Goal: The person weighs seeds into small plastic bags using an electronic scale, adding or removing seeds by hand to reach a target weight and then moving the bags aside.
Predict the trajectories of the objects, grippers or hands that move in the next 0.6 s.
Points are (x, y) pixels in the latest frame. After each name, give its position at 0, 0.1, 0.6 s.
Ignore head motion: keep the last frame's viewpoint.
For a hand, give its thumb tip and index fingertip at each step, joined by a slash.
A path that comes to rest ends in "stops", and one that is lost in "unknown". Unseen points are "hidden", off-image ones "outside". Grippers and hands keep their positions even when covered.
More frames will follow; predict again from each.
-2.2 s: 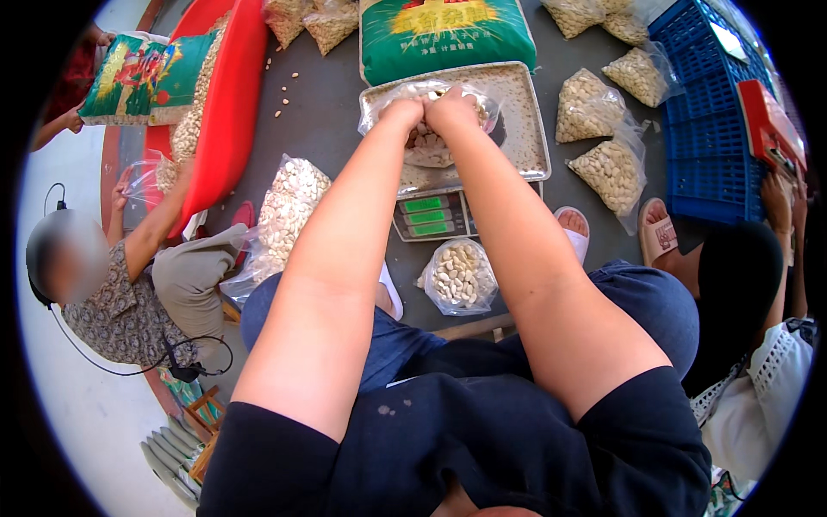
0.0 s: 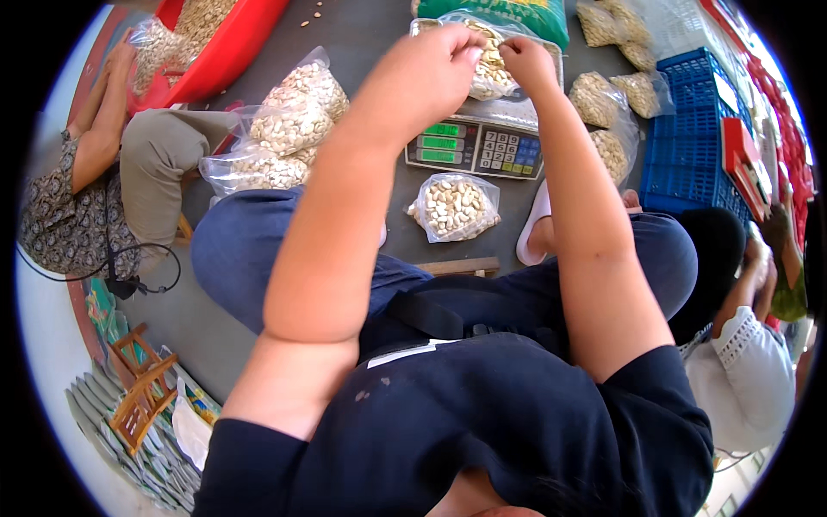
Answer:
left hand: (475, 56)/(476, 48) (452, 63)/(442, 38) (385, 52)/(366, 48)
right hand: (499, 49)/(504, 50) (476, 57)/(490, 48) (485, 32)/(492, 32)

